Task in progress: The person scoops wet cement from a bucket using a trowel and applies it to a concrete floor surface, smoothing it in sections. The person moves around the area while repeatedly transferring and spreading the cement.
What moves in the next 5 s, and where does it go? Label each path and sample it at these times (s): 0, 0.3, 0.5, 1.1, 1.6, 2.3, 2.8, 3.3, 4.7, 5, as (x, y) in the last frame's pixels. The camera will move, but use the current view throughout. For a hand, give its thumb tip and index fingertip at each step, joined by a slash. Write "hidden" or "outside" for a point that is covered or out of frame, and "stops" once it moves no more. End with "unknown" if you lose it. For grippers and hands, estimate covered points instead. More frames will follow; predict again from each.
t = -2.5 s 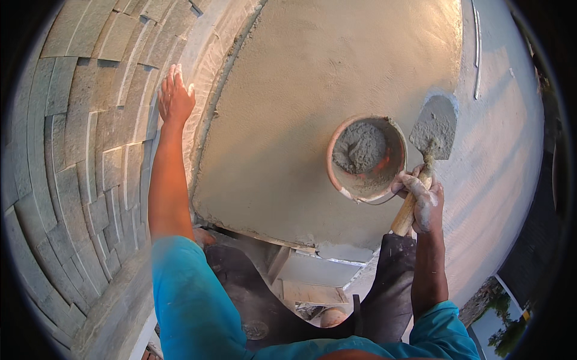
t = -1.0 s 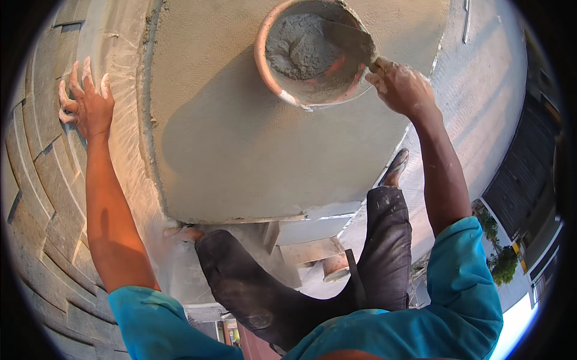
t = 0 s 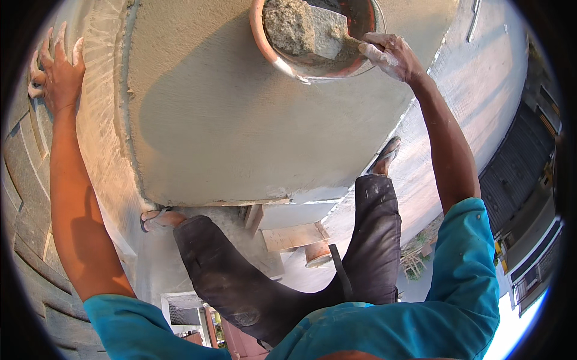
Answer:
steel trowel with wooden handle: (341, 38) (353, 56) (319, 108) (165, 195) (172, 179) (165, 172) (171, 181) (175, 179) (169, 184) (165, 173)
right hand: (359, 47)/(361, 42) (368, 72)/(373, 70) (332, 124)/(342, 116) (164, 198)/(181, 187) (178, 187)/(191, 182) (173, 182)/(184, 173) (178, 191)/(187, 183) (183, 188)/(192, 178) (180, 194)/(186, 182) (173, 182)/(183, 172)

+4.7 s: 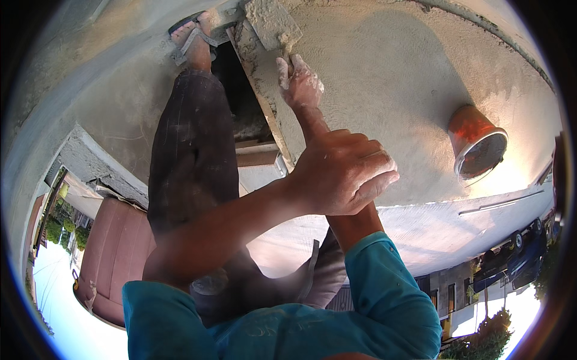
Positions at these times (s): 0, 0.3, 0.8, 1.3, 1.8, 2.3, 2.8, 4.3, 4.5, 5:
orange plastic bucket: (477, 144) (477, 144) (477, 144) (474, 145) (444, 181) (400, 144) (384, 125) (298, 99) (294, 93) (295, 97)
steel trowel with wooden handle: (285, 42) (302, 33) (350, 118) (456, 227) (432, 182) (411, 159) (379, 137) (376, 33) (384, 33) (308, 12)
left hand: (391, 178)/(387, 171) (386, 172)/(383, 167) (363, 139)/(359, 132) (462, 140)/(455, 122) (422, 169)/(426, 140) (343, 148)/(342, 105) (318, 136)/(322, 95) (239, 173)/(232, 139) (235, 162)/(227, 131) (233, 168)/(226, 141)
right hand: (281, 61)/(293, 63) (299, 48)/(307, 56) (345, 137)/(340, 139) (439, 233)/(440, 227) (425, 202)/(435, 193) (390, 187)/(397, 171) (388, 160)/(388, 157) (377, 55)/(386, 51) (380, 46)/(379, 56) (333, 56)/(343, 57)

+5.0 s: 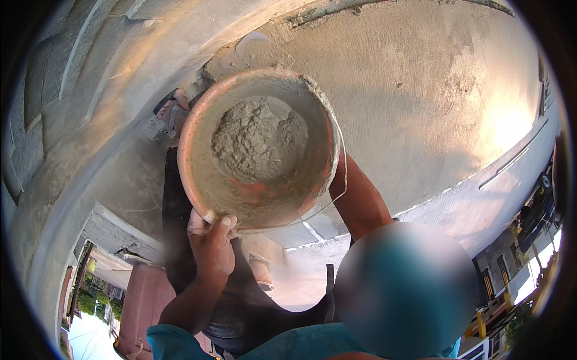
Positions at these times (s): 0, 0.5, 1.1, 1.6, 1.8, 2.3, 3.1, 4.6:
orange plastic bucket: (259, 147) (263, 147) (283, 121) (305, 129) (309, 130) (281, 123) (263, 114) (296, 122)
steel trowel with wooden handle: (263, 59) (245, 66) (378, 108) (362, 116) (341, 136) (364, 119) (344, 43) (351, 128)
left hand: (230, 216)/(219, 195) (224, 225)/(214, 196) (250, 174)/(243, 148) (274, 176)/(264, 144) (272, 172)/(265, 142) (255, 168)/(249, 146) (233, 169)/(225, 151) (263, 169)/(258, 146)
right hand: (297, 92)/(308, 89) (282, 95)/(292, 90) (389, 141)/(395, 124) (368, 146)/(374, 138) (354, 152)/(356, 142) (381, 139)/(386, 133) (355, 63)/(359, 59) (369, 153)/(372, 142)

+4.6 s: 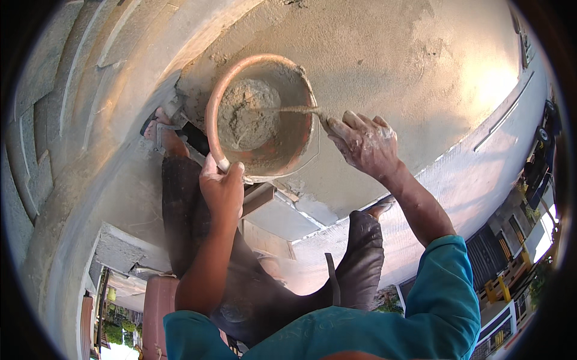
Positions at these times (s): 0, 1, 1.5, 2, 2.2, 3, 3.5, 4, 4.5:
orange plastic bucket: (261, 116) (275, 111) (259, 110) (253, 109) (249, 109) (241, 112) (245, 112) (265, 104) (259, 109)
steel trowel with wooden handle: (312, 111) (308, 127) (341, 20) (346, 19) (312, 32) (297, 37) (346, 15) (290, 66) (276, 120)
left hand: (238, 163)/(232, 144) (243, 156)/(238, 139) (232, 156)/(225, 138) (226, 160)/(216, 141) (223, 163)/(213, 143) (215, 166)/(205, 149) (219, 166)/(209, 147) (244, 149)/(239, 138) (238, 151)/(221, 125)
right hand: (334, 130)/(335, 119) (324, 140)/(324, 131) (349, 27)/(351, 36) (351, 26)/(345, 34) (319, 40)/(322, 43) (303, 50)/(308, 49) (351, 30)/(355, 33) (305, 104)/(293, 83) (305, 138)/(290, 116)

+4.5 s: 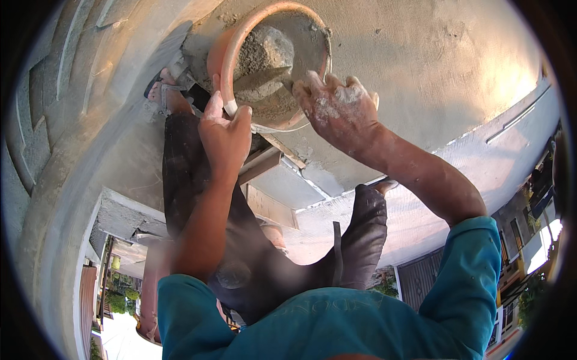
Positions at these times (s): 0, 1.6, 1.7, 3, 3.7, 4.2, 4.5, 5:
orange plastic bucket: (270, 67) (297, 81) (293, 81) (296, 66) (284, 68) (292, 70) (280, 55) (274, 64)
steel trowel with wooden handle: (287, 79) (321, 100) (315, 101) (321, 73) (353, 70) (307, 84) (328, 75) outside
left hand: (244, 109)/(228, 82) (265, 115)/(260, 94) (262, 113)/(257, 92) (266, 107)/(254, 79) (254, 110)/(250, 86) (248, 106)/(243, 87) (246, 102)/(239, 84) (239, 112)/(234, 92)
right hand: (317, 100)/(302, 76) (324, 118)/(326, 116) (323, 115)/(326, 115) (332, 109)/(337, 93) (360, 99)/(362, 88) (318, 101)/(321, 84) (339, 95)/(341, 91) outside

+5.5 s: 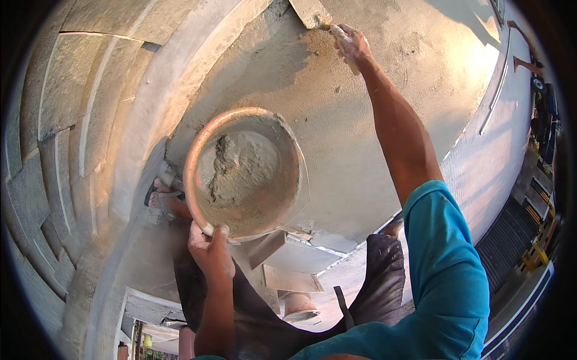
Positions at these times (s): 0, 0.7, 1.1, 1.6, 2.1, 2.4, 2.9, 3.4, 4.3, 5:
orange plastic bucket: (243, 172) (241, 174) (231, 185) (234, 177) (246, 165) (250, 171) (251, 157) (250, 162) (241, 174) (253, 169)
steel trowel with wooden handle: (320, 22) (315, 29) (262, 84) (344, 119) (311, 130) (292, 164) (302, 154) outside (306, 41) (319, 158)
left hand: (223, 228)/(211, 209) (222, 230)/(211, 212) (206, 240)/(193, 220) (214, 228)/(205, 213) (238, 215)/(225, 200) (240, 219)/(227, 215) (232, 208)/(221, 194) (226, 220)/(216, 205) (221, 229)/(209, 213) (233, 217)/(223, 201)
right hand: (332, 30)/(331, 34) (324, 36)/(328, 35) (268, 97)/(275, 96) (350, 149)/(351, 135) (329, 167)/(324, 154) (308, 177)/(308, 167) (321, 172)/(324, 160) (355, 8)/(362, 12) (324, 48)/(323, 44) (344, 181)/(343, 153)

